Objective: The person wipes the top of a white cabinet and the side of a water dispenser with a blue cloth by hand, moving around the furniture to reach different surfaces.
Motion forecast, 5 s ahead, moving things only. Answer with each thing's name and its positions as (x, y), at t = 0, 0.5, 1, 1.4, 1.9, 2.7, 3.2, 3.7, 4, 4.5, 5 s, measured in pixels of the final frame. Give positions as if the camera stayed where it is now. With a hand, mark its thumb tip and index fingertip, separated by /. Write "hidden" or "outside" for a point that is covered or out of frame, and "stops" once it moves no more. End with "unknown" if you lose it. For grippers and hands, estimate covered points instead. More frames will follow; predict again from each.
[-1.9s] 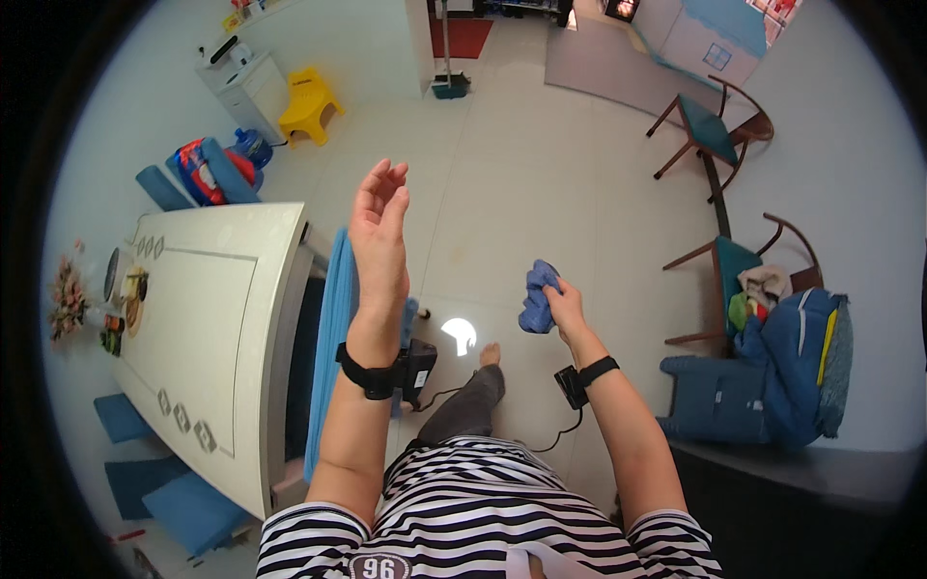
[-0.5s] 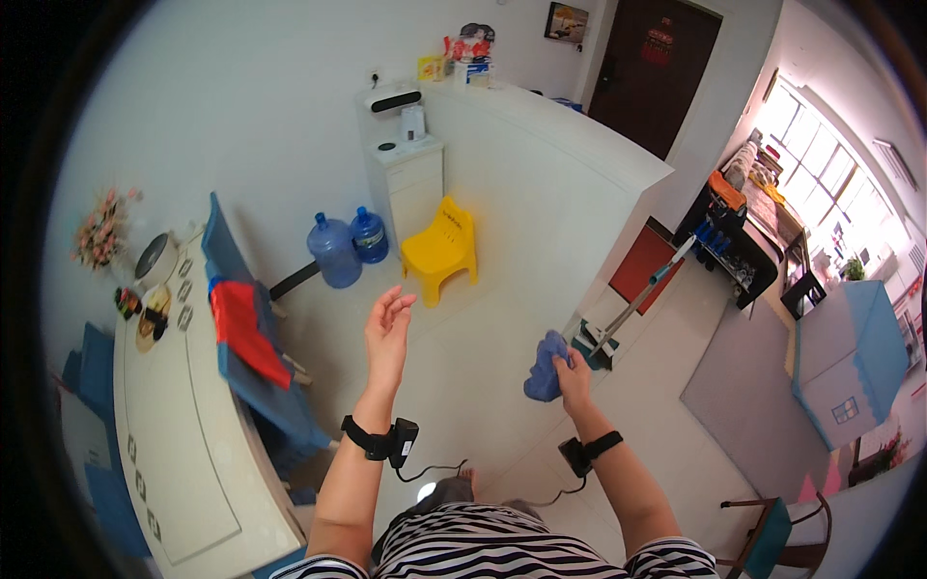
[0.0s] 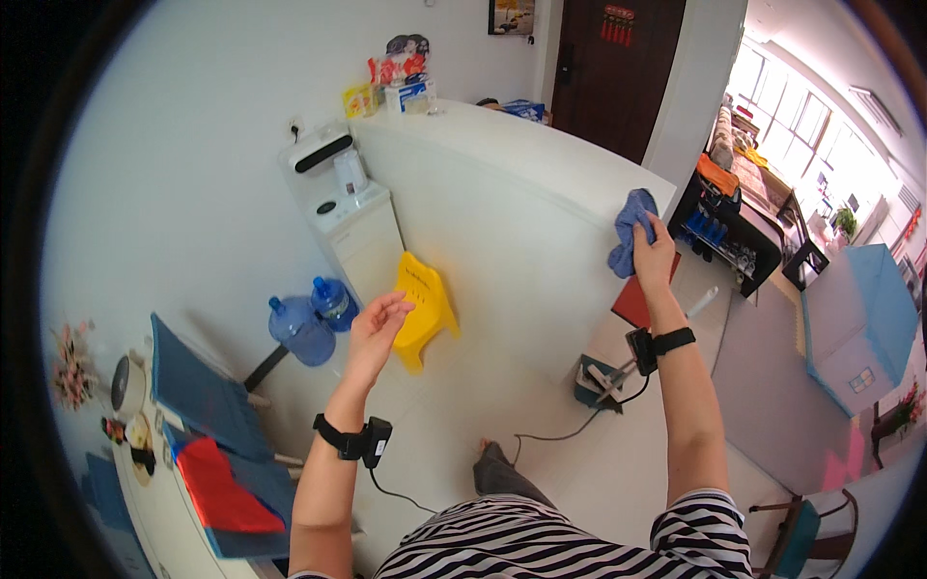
blue cloth: (632, 232) (544, 182) (671, 236) (528, 179) (584, 177) (632, 183) (509, 152) (515, 149) (487, 151) (537, 137) (474, 120)
left hand: (402, 313)/(404, 293) (454, 212)/(458, 205) (475, 155)/(474, 138) (484, 144)/(483, 130) (484, 148)/(480, 137) (478, 149)/(475, 136) (469, 131)/(462, 119) (463, 122)/(465, 115) (442, 116)/(442, 112) (406, 145)/(406, 134) (417, 141)/(404, 132)
right hand: (638, 225)/(644, 214) (541, 190)/(541, 183) (668, 233)/(677, 232) (521, 193)/(522, 179) (569, 182)/(583, 174) (623, 181)/(633, 172) (498, 162)/(499, 151) (498, 157)/(513, 147) (473, 159)/(487, 148) (516, 137)/(539, 134) (468, 123)/(471, 114)

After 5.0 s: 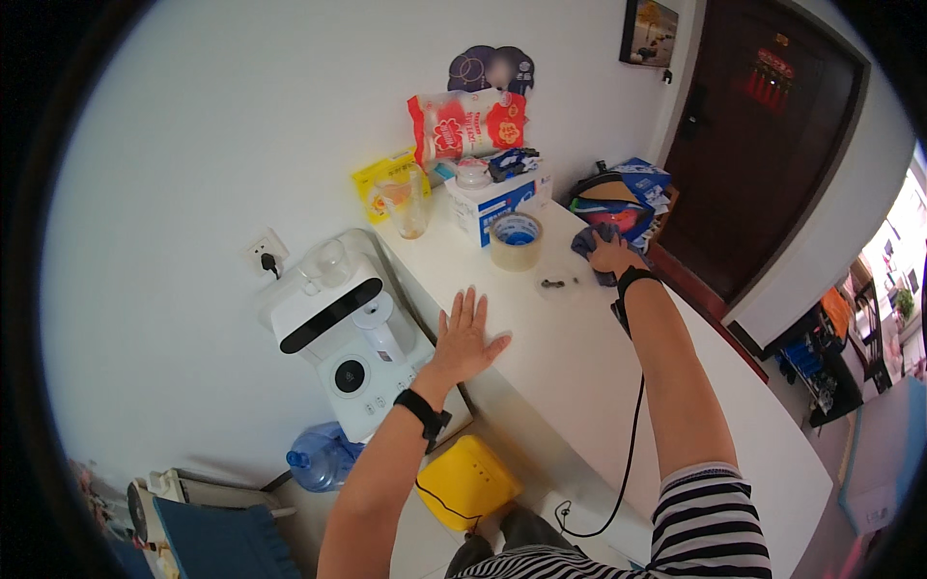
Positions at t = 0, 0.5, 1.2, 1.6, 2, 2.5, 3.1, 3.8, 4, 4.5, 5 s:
blue cloth: (598, 249) (576, 243) (611, 366) (587, 326) (568, 338) (443, 277) (446, 252) (601, 420) (627, 440) (513, 344) (515, 342)
right hand: (588, 255)/(593, 231) (566, 259)/(561, 235) (591, 393)/(599, 353) (562, 342)/(577, 310) (547, 366)/(559, 326) (449, 300)/(433, 273) (439, 269)/(440, 243) (597, 452)/(597, 410) (622, 467)/(626, 429) (518, 371)/(508, 336) (522, 367)/(509, 340)

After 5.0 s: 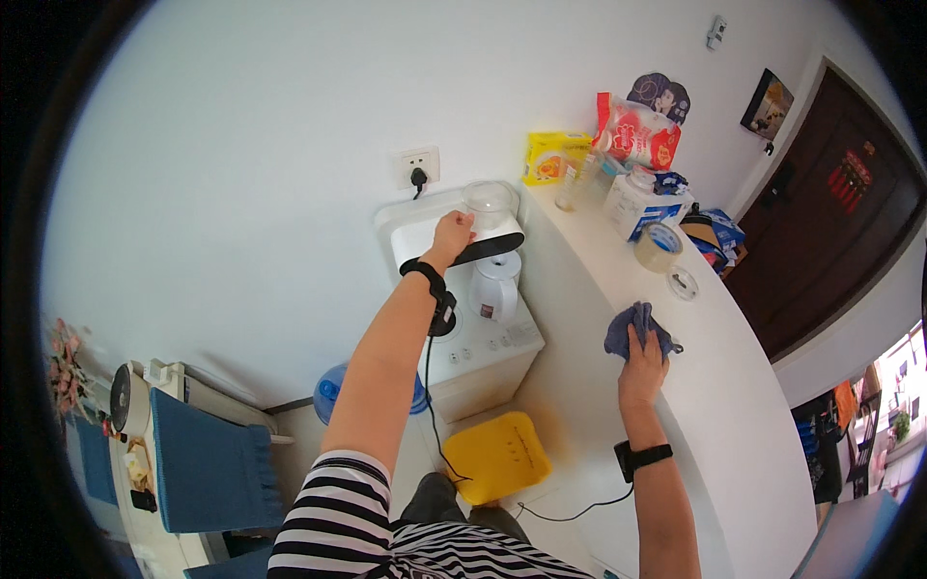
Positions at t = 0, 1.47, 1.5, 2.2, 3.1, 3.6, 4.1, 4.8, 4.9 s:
blue cloth: (637, 331) (386, 219) (386, 221) (495, 194) (460, 201) (449, 226) (509, 218) (576, 229) (591, 222)
wide glass mug with handle: (490, 207) (327, 232) (326, 235) (373, 237) (387, 228) (385, 219) (443, 202) (472, 209) (469, 209)
left hand: (472, 215)/(469, 224) (302, 266)/(313, 272) (302, 268)/(314, 274) (347, 266)/(356, 271) (359, 253)/(369, 260) (355, 240)/(367, 246) (418, 216)/(424, 223) (452, 220)/(456, 227) (448, 220)/(452, 229)
right hand: (635, 355)/(633, 328) (406, 232)/(385, 222) (408, 232)/(386, 222) (506, 203)/(498, 186) (474, 217)/(458, 206) (448, 253)/(445, 245) (509, 238)/(504, 221) (582, 250)/(582, 223) (587, 244)/(593, 221)

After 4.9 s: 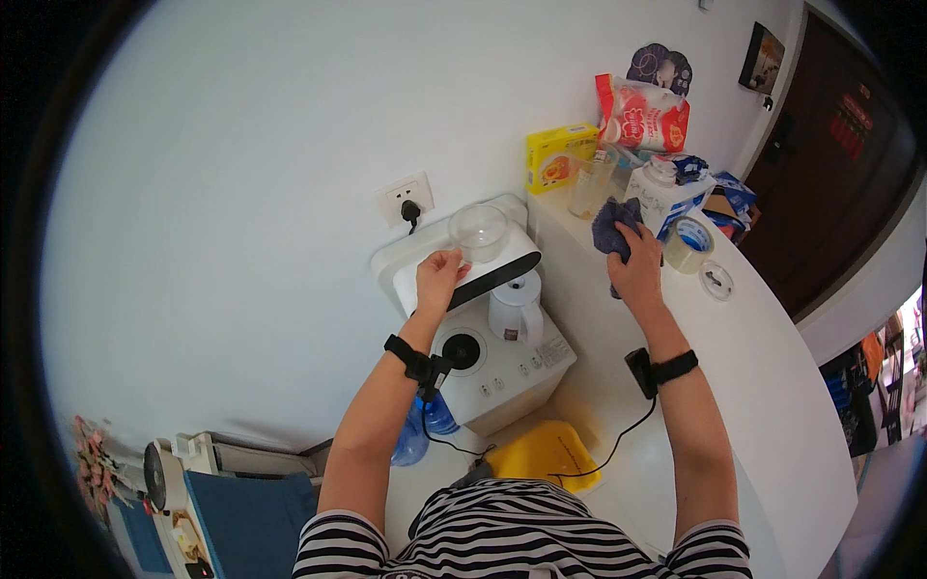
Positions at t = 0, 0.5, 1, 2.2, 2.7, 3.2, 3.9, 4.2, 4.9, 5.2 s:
blue cloth: (617, 229) (627, 243) (623, 248) (582, 203) (636, 273) (656, 288) (624, 266) (599, 295) (560, 340) (528, 376)
tall clear drinking glass: (589, 187) (589, 187) (589, 187) (533, 144) (573, 160) (599, 168) (593, 181) stops
left hand: (456, 250)/(463, 257) (475, 265)/(462, 253) (609, 193)/(561, 159) (568, 174)/(519, 142) (591, 185)/(565, 163) (615, 190)/(576, 160) (529, 279)/(521, 253) (456, 322)/(452, 307) (451, 406)/(431, 380) (453, 410)/(430, 386)
right hand: (616, 255)/(618, 227) (613, 265)/(615, 241) (610, 274)/(611, 245) (554, 221)/(556, 202) (628, 303)/(623, 275) (648, 320)/(645, 290) (622, 291)/(613, 269) (600, 323)/(587, 303) (553, 358)/(554, 341) (526, 402)/(520, 384)

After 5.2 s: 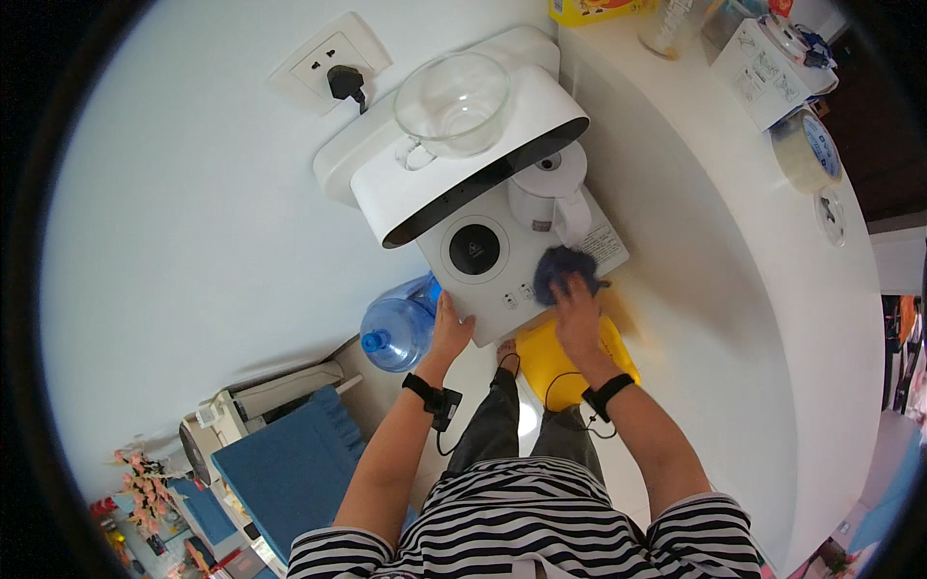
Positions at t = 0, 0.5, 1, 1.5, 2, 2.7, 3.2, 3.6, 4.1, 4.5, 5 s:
blue cloth: (565, 275) (605, 245) (505, 225) (442, 253) (554, 291) (508, 337) (528, 315) (533, 303) (518, 311) (533, 304) (519, 311)
left hand: (472, 318)/(443, 288) (465, 321)/(447, 287) (460, 323)/(450, 288) (423, 306)/(423, 286) (458, 310)/(460, 289) (481, 334)/(467, 289) (484, 330)/(475, 285) (502, 329)/(516, 297) (521, 314)/(541, 292) (525, 315)/(546, 294) (517, 312)/(538, 292)
right hand: (562, 309)/(555, 285) (592, 273)/(593, 251) (498, 246)/(499, 224) (446, 279)/(436, 267) (565, 316)/(547, 305) (518, 326)/(515, 318) (520, 320)/(526, 314) (538, 302)/(543, 296) (516, 318)/(529, 305) (533, 309)/(547, 297) (511, 318)/(527, 305)

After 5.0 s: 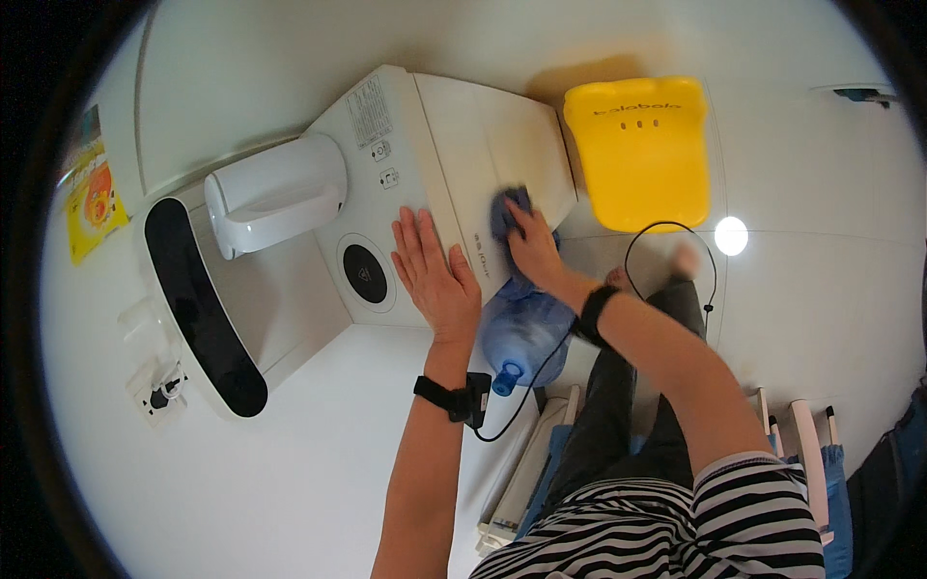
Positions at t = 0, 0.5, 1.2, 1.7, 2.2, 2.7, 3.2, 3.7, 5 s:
blue cloth: (511, 217) (514, 150) (465, 113) (531, 131) (545, 245) (528, 263) (535, 265) (606, 246) hidden
right hand: (513, 233)/(509, 203) (510, 142)/(514, 127) (464, 141)/(460, 106) (528, 125)/(535, 108) (538, 233)/(532, 236) (513, 253)/(507, 254) (544, 259)/(545, 257) (612, 263)/(617, 242) unknown

